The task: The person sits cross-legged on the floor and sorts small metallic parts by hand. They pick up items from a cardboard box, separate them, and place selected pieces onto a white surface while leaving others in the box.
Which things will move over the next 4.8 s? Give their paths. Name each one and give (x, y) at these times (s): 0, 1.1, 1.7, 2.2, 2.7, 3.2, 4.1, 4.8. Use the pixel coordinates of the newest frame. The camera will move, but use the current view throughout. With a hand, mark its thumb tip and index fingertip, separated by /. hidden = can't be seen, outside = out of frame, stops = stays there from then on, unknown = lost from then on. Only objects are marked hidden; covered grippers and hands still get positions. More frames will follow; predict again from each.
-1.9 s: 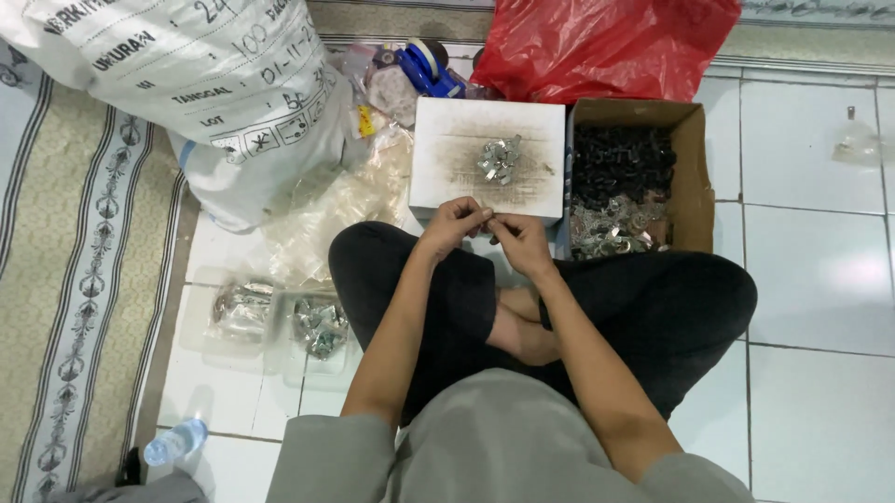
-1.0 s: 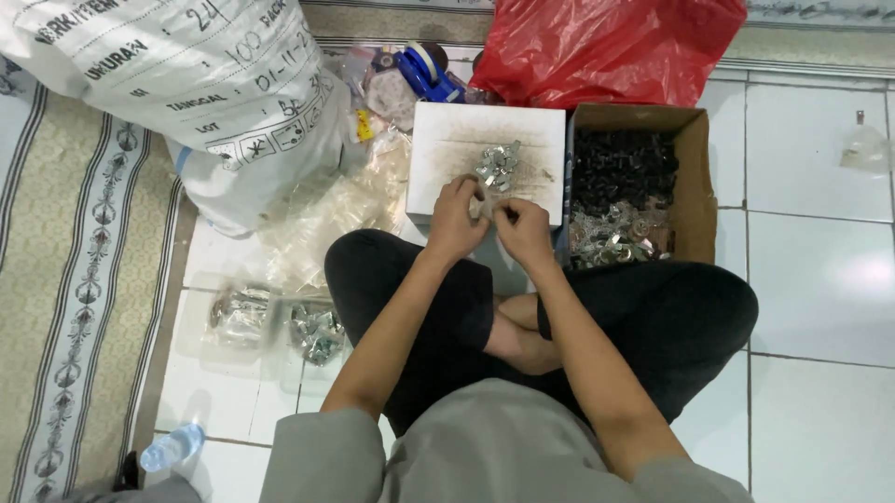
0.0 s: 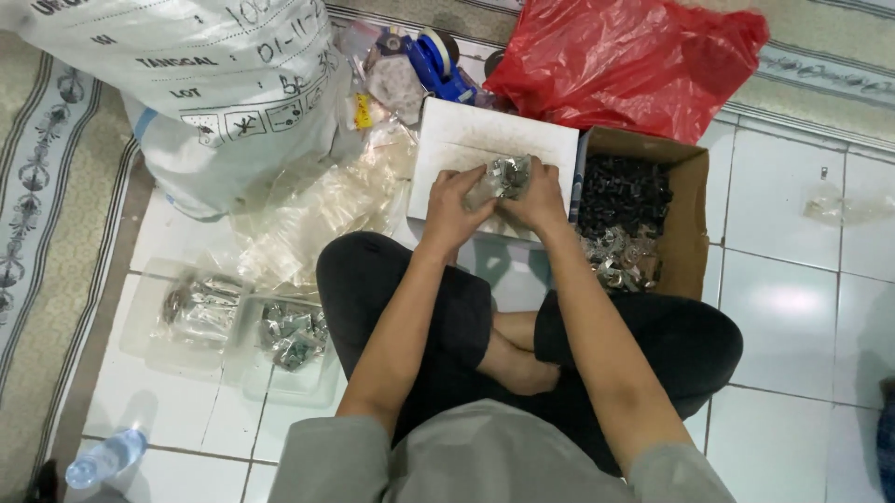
small clear plastic bag: (484, 190) (489, 179) (486, 183) (487, 182) (487, 178) (481, 174) stops
left hand: (496, 201)/(486, 169) (496, 191)/(490, 155) (496, 197)/(491, 160) (495, 195)/(491, 159) (497, 194)/(488, 156) (492, 186)/(479, 151) (486, 181)/(470, 149) (488, 183)/(477, 150)
right hand: (498, 202)/(531, 160) (512, 164)/(520, 153) (494, 178)/(497, 161) (500, 177)/(499, 166) (502, 172)/(498, 160) (517, 169)/(519, 153) (492, 189)/(490, 162) (516, 163)/(511, 152)

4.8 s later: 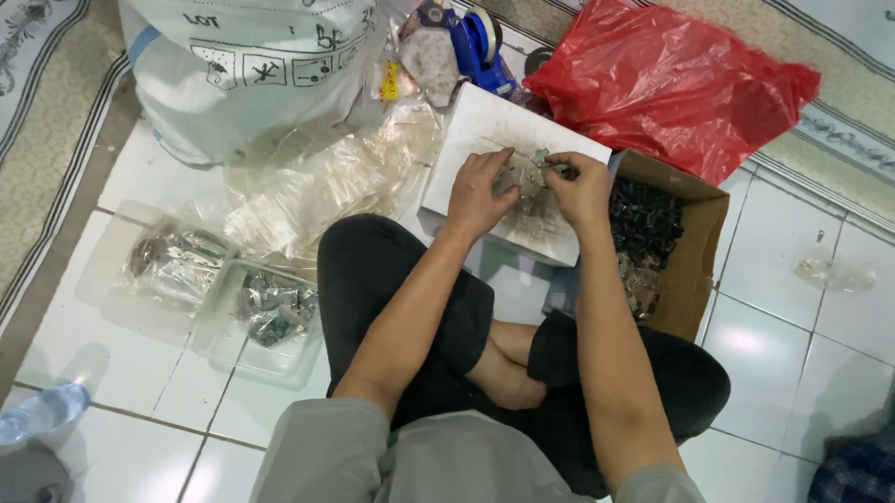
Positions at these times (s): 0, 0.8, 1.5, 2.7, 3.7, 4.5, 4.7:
small clear plastic bag: (509, 176) (507, 178) (505, 174) (507, 176) (494, 165) stops
pile of small silver metal parts: (537, 170) (522, 169) (512, 173) (532, 166) (509, 169) (509, 162) (509, 171)
right hand: (548, 173)/(546, 160) (526, 173)/(523, 147) (532, 153)/(531, 146) (542, 177)/(541, 173) (518, 181)/(520, 167) (520, 153)/(525, 140) (507, 167)/(513, 155)

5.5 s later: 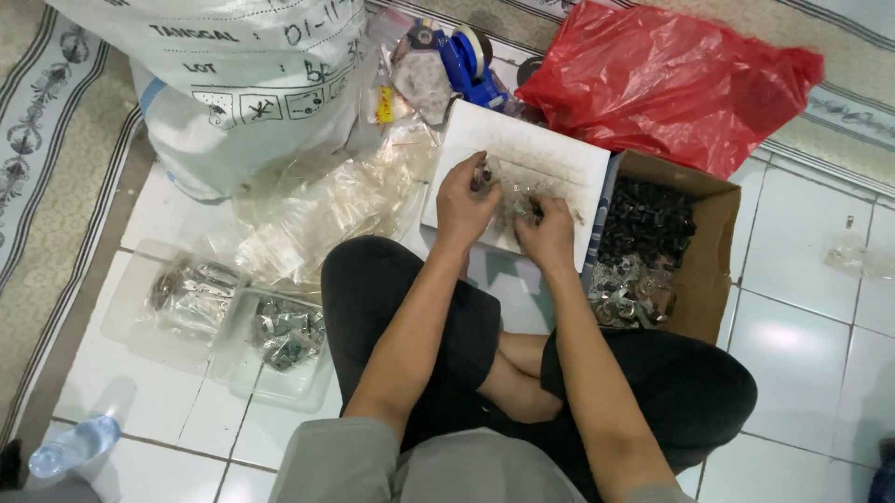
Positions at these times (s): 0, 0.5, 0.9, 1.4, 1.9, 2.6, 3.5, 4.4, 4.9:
small clear plastic bag: (482, 179) (480, 175) (469, 174) (484, 178) (489, 177) (497, 193) (523, 221) (522, 218) (524, 207)
pile of small silver metal parts: (484, 179) (480, 175) (469, 174) (484, 178) (489, 177) (493, 193) (523, 222) (521, 221) (523, 210)
left hand: (496, 186)/(484, 154) (497, 182)/(484, 155) (488, 177)/(474, 151) (499, 184)/(491, 153) (499, 191)/(491, 157) (504, 185)/(509, 180) (529, 212)/(530, 208) (513, 204)/(514, 202) (509, 204)/(509, 202)
right hand: (518, 216)/(530, 198) (517, 203)/(525, 194) (504, 191)/(503, 171) (518, 175)/(524, 169) (503, 160)/(500, 150) (537, 190)/(535, 183) (536, 216)/(540, 213) (530, 212)/(532, 215) (556, 207)/(558, 204)

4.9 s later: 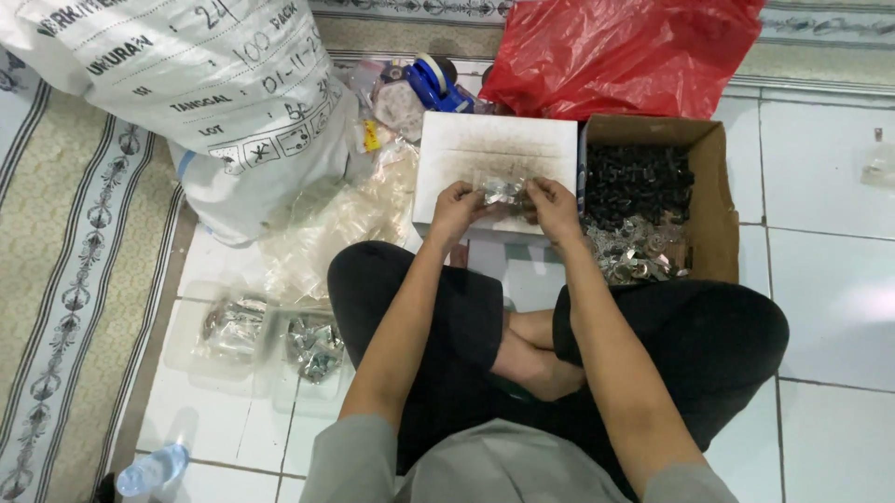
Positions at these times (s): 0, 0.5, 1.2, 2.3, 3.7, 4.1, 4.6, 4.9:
small clear plastic bag: (502, 193) (498, 198) (503, 195) (304, 325) (334, 338) stops
pile of small silver metal parts: (502, 196) (498, 200) (503, 195) (304, 325) (334, 338) stops
left hand: (484, 191)/(485, 190) (483, 205)/(484, 168) (498, 203)/(493, 189) (286, 347)/(273, 331) (616, 253)/(617, 256) (612, 247)/(611, 249) (598, 256)/(597, 263) (614, 253)/(611, 258)
right hand: (526, 182)/(532, 182) (506, 216)/(513, 177) (505, 202)/(517, 182) (303, 327)/(304, 304) (646, 270)/(657, 262) (643, 255)/(637, 240) (662, 250)/(664, 253) (639, 264)/(639, 268)

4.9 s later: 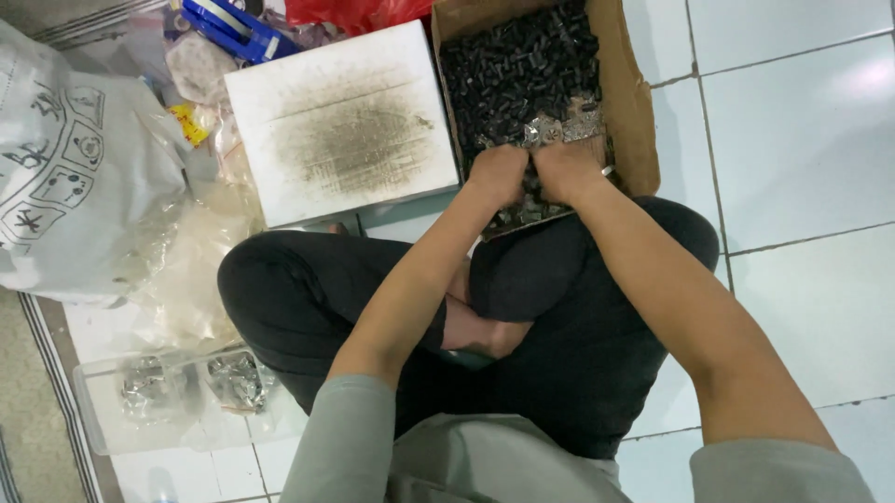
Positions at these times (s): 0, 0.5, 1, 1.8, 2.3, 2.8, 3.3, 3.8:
handful of shiny metal clips: hidden (536, 151) (539, 147) (525, 143) (518, 138) (538, 142) (536, 142) (511, 142)
left hand: (513, 176)/(510, 184) (536, 169)/(535, 162) (536, 155)/(536, 144) (520, 132)/(532, 123) (509, 126)/(519, 119) (538, 148)/(537, 138) (536, 135)/(533, 134) (507, 108)/(513, 125)
right hand: (547, 177)/(550, 180) (535, 165)/(542, 155) (539, 159)/(547, 148) (529, 193)/(541, 155) (544, 161)/(545, 154) (545, 150)/(551, 145) (549, 152)/(554, 139) (531, 205)/(538, 166)

